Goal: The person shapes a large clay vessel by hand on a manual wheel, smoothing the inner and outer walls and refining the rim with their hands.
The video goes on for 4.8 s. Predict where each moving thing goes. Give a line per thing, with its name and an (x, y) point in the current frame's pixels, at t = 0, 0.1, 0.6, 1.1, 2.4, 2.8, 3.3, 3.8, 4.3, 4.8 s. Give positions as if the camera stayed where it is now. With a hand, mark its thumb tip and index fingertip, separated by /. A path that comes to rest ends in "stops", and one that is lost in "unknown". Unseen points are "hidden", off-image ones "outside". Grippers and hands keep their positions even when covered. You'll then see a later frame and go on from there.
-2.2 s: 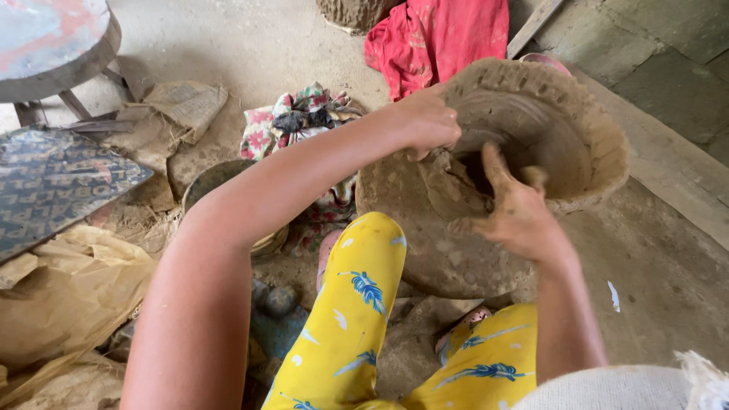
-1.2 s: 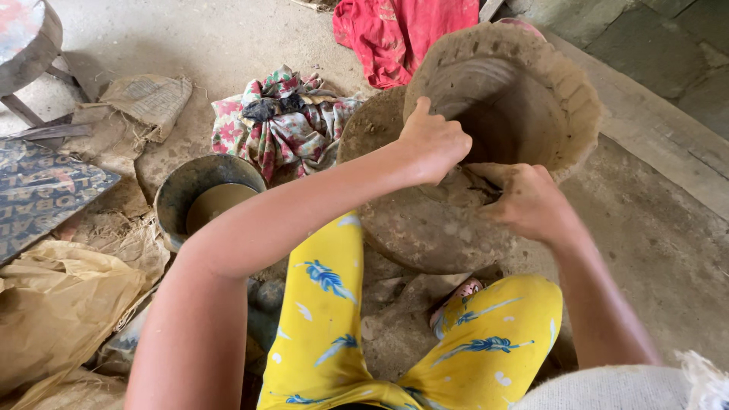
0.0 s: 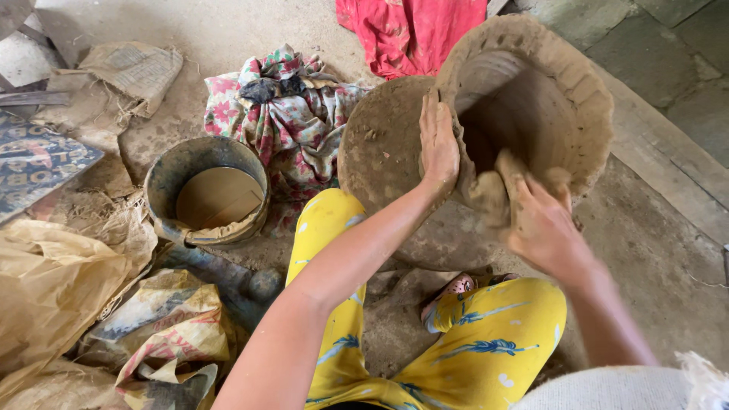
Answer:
large wet clay vessel: (518, 120) (517, 119) (523, 126) (527, 120) (485, 128) (466, 139) (481, 143) (482, 138) (499, 123) (480, 123)
round manual pottery wheel: (431, 173) (430, 173) (433, 176) (434, 170) (419, 190) (403, 204) (410, 205) (410, 193) (421, 185) (411, 194)
left hand: (441, 108)/(433, 90) (442, 111)/(432, 93) (443, 116)/(426, 98) (451, 115)/(438, 95) (516, 236)/(545, 167) (498, 252)/(532, 177) (507, 236)/(549, 202) (570, 248)/(598, 177) (406, 37)/(362, 29) (430, 86)/(404, 61)
right hand: (495, 221)/(505, 162) (490, 224)/(502, 158) (534, 223)/(518, 162) (537, 241)/(535, 161) (544, 229)/(565, 180) (570, 200)/(610, 161) (594, 166)/(606, 173) (593, 181)/(614, 191) (610, 224)/(634, 154) (554, 236)/(556, 180)

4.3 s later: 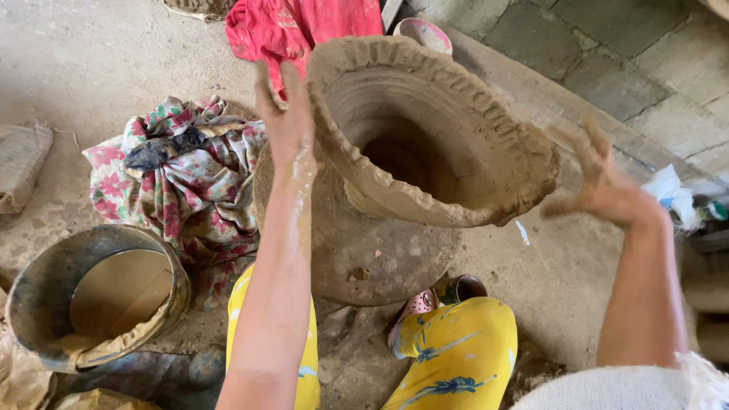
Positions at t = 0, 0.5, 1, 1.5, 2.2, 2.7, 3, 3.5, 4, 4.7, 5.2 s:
large wet clay vessel: (419, 134) (403, 134) (397, 133) (396, 133) (398, 136) (393, 132) (399, 138) (428, 145) (416, 141) stops
left hand: (304, 63)/(263, 55) (346, 104)/(316, 82) (340, 110)/(310, 92) (347, 113)/(310, 92) (353, 119)/(316, 98) (342, 116)/(316, 101) (347, 117)/(315, 94) (296, 86)/(283, 81) (325, 88)/(298, 83) (327, 86)/(296, 84) (332, 87)/(299, 82)
right hand: (537, 215)/(548, 144) (492, 233)/(485, 179) (515, 208)/(535, 125) (521, 192)/(528, 137) (549, 180)/(563, 134) (540, 123)/(560, 136) (514, 147)/(522, 138) (530, 154)/(547, 151) (527, 146)/(545, 142) (507, 132)/(529, 131) (515, 125)/(536, 126)

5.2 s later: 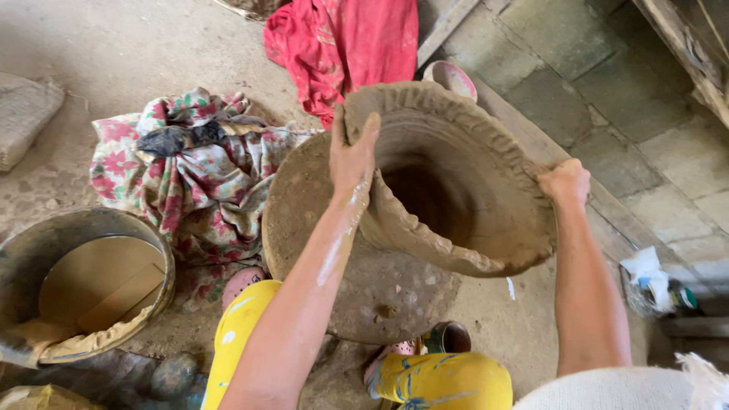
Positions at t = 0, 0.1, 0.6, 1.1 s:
large wet clay vessel: (444, 180) (446, 182) (446, 172) (422, 183)
left hand: (376, 119)/(337, 106) (373, 118)/(335, 105) (372, 115)/(331, 99) (336, 141)/(297, 127)
right hand: (536, 172)/(554, 174) (546, 169)/(563, 166) (538, 259)/(540, 219) (529, 253)/(528, 210)

